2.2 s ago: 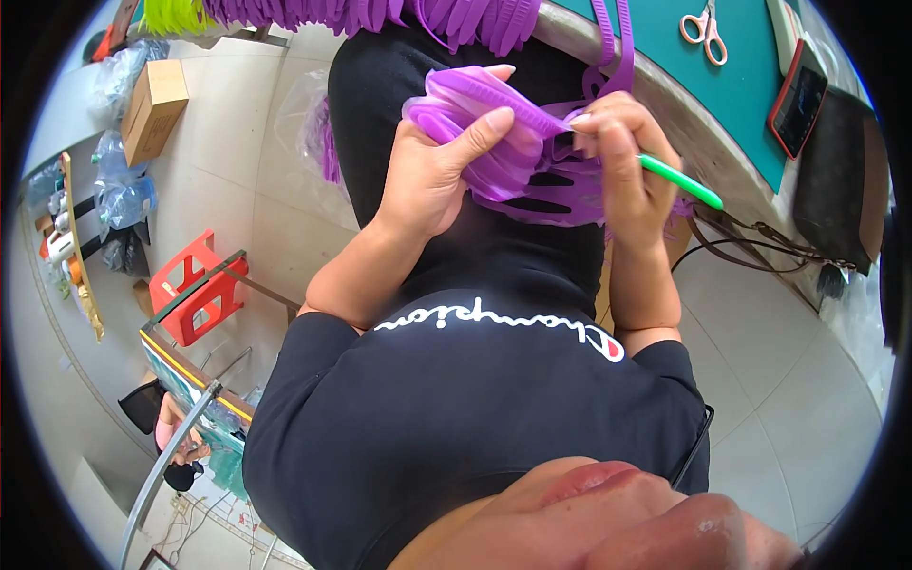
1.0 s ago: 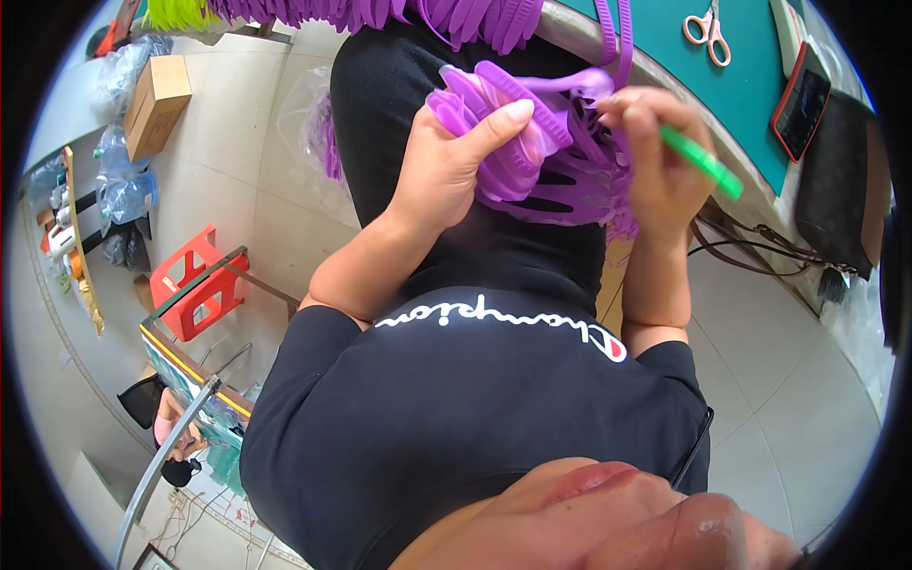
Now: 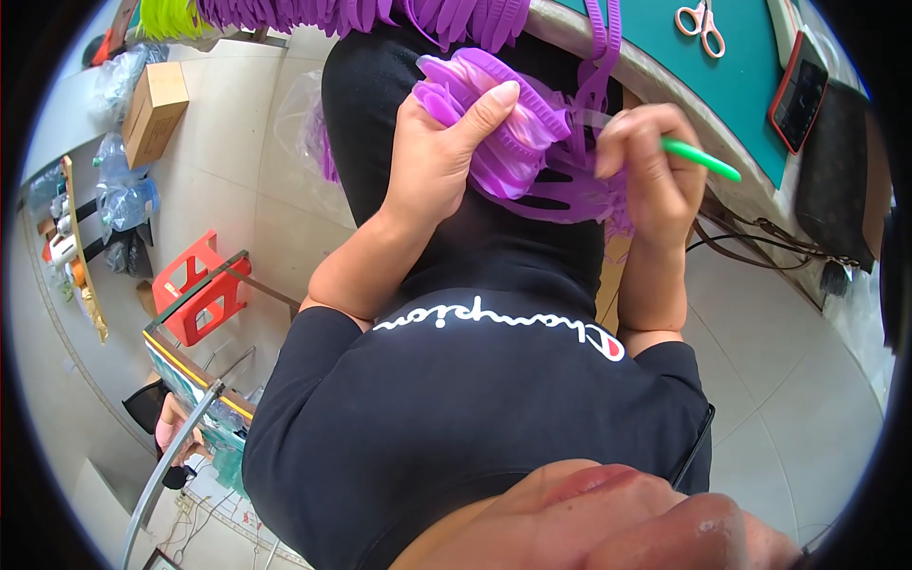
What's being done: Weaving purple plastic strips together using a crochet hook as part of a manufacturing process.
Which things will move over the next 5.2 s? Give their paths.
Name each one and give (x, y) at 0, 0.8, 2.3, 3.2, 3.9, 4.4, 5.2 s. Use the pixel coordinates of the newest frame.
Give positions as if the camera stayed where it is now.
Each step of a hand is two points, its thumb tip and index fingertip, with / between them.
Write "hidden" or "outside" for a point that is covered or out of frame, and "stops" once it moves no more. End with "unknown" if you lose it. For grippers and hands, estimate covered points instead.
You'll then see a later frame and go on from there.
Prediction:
left hand: (511, 90)/(510, 92) (432, 84)/(491, 88) (537, 217)/(542, 136) (529, 91)/(529, 98) (523, 120)/(505, 90) (465, 92)/(496, 88) (533, 122)/(533, 100)
right hand: (599, 134)/(604, 132) (658, 30)/(659, 34) (720, 49)/(709, 40) (562, 157)/(577, 140) (642, 158)/(681, 154) (657, 24)/(666, 17) (549, 97)/(562, 74)

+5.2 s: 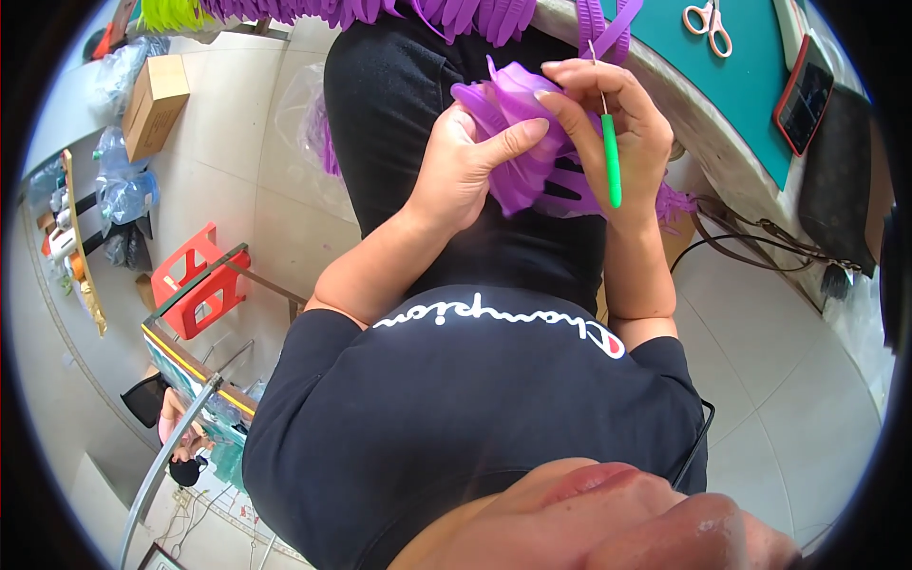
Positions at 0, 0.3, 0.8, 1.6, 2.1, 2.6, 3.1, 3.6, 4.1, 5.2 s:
left hand: (538, 120)/(538, 98) (530, 109)/(536, 100) (532, 114)/(537, 104) (529, 99)/(525, 93) (535, 99)/(531, 94) (544, 130)/(530, 109) (490, 96)/(496, 97) (524, 122)/(527, 110) (529, 133)/(518, 103) (453, 180)/(459, 160)
right hand: (554, 95)/(568, 72) (610, 115)/(593, 93) (588, 118)/(578, 114) (633, 104)/(629, 94) (558, 143)/(568, 138) (572, 125)/(602, 123) (735, 89)/(736, 88) (609, 135)/(588, 117) (579, 140)/(576, 132) (697, 52)/(672, 42)

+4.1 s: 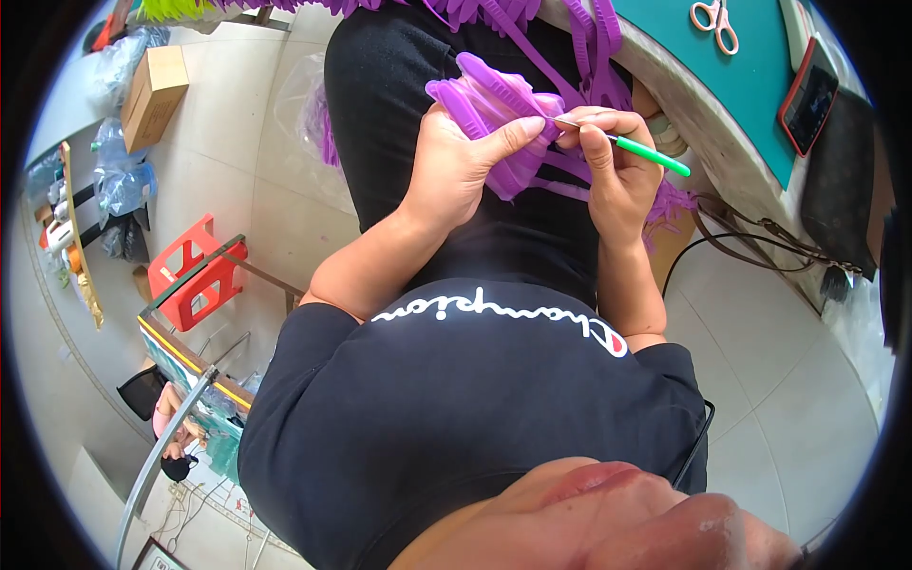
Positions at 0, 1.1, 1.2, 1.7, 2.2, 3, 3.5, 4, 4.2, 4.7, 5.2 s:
left hand: (538, 121)/(527, 91) (463, 165)/(469, 145) (427, 79)/(434, 73) (467, 77)/(471, 77) (473, 83)/(475, 86) (493, 117)/(477, 99) (515, 134)/(505, 108) (448, 93)/(443, 77) (414, 85)/(434, 80) (491, 128)/(496, 101) (496, 129)/(498, 103)
right hand: (589, 131)/(586, 122) (709, 47)/(685, 36) (666, 65)/(659, 55) (512, 134)/(523, 115) (515, 132)/(528, 128) (561, 151)/(612, 158) (534, 125)/(579, 134) (685, 284)/(702, 253) (728, 188)/(731, 180) (575, 125)/(540, 124) (559, 137)/(553, 132)

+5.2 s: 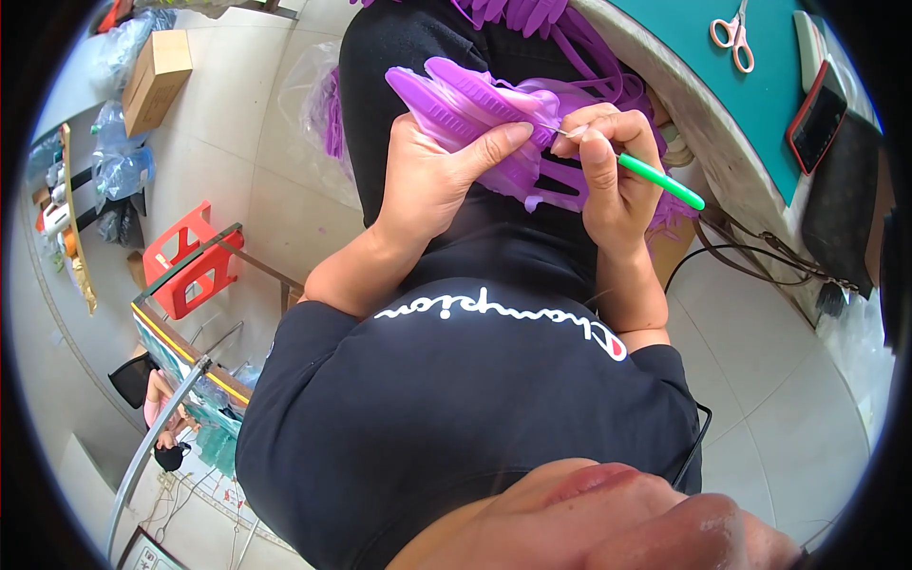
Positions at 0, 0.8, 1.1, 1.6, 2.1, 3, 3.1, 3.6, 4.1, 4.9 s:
left hand: (525, 128)/(527, 102) (519, 121)/(516, 90) (534, 174)/(537, 140) (514, 106)/(519, 106) (516, 96)/(520, 95) (460, 99)/(452, 77) (456, 98)/(446, 74) (503, 128)/(530, 98) (528, 138)/(524, 92) (485, 262)/(513, 231)
right hand: (589, 141)/(581, 136) (586, 132)/(579, 134) (623, 91)/(619, 88) (623, 92)/(619, 85) (542, 146)/(552, 134) (751, 246)/(753, 212) (760, 232)/(762, 201) (602, 132)/(572, 126) (595, 132)/(577, 132) (711, 73)/(689, 65)

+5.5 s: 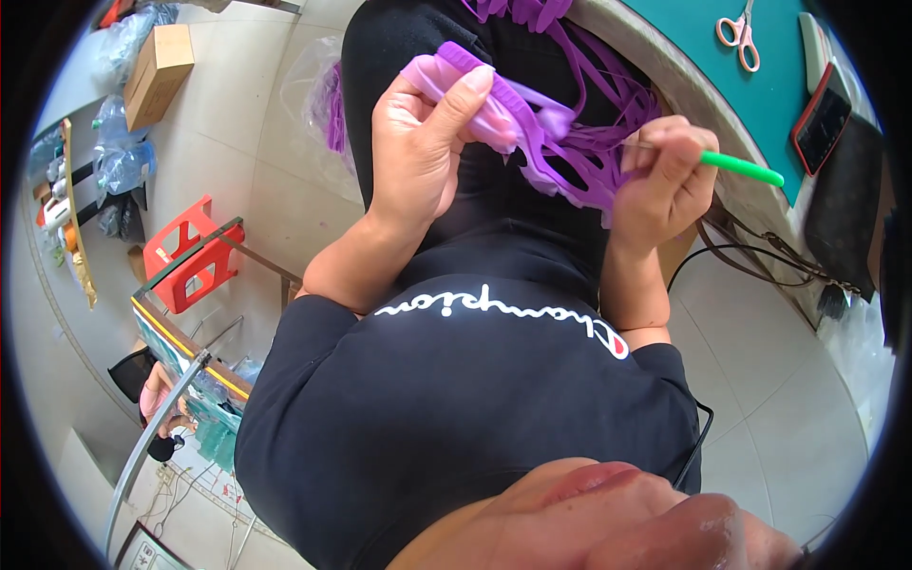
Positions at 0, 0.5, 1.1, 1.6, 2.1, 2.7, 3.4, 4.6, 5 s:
left hand: (482, 78)/(484, 85) (490, 80)/(487, 82) (498, 93)/(492, 97) (518, 149)/(505, 130) (539, 152)/(530, 133) (253, 104)/(258, 111) (324, 143)/(321, 133) unknown
right hand: (675, 140)/(649, 132) (532, 154)/(538, 135) (539, 142)/(543, 141) (586, 182)/(636, 175) (571, 150)/(617, 161) (721, 125)/(727, 147) (653, 212)/(663, 234) unknown

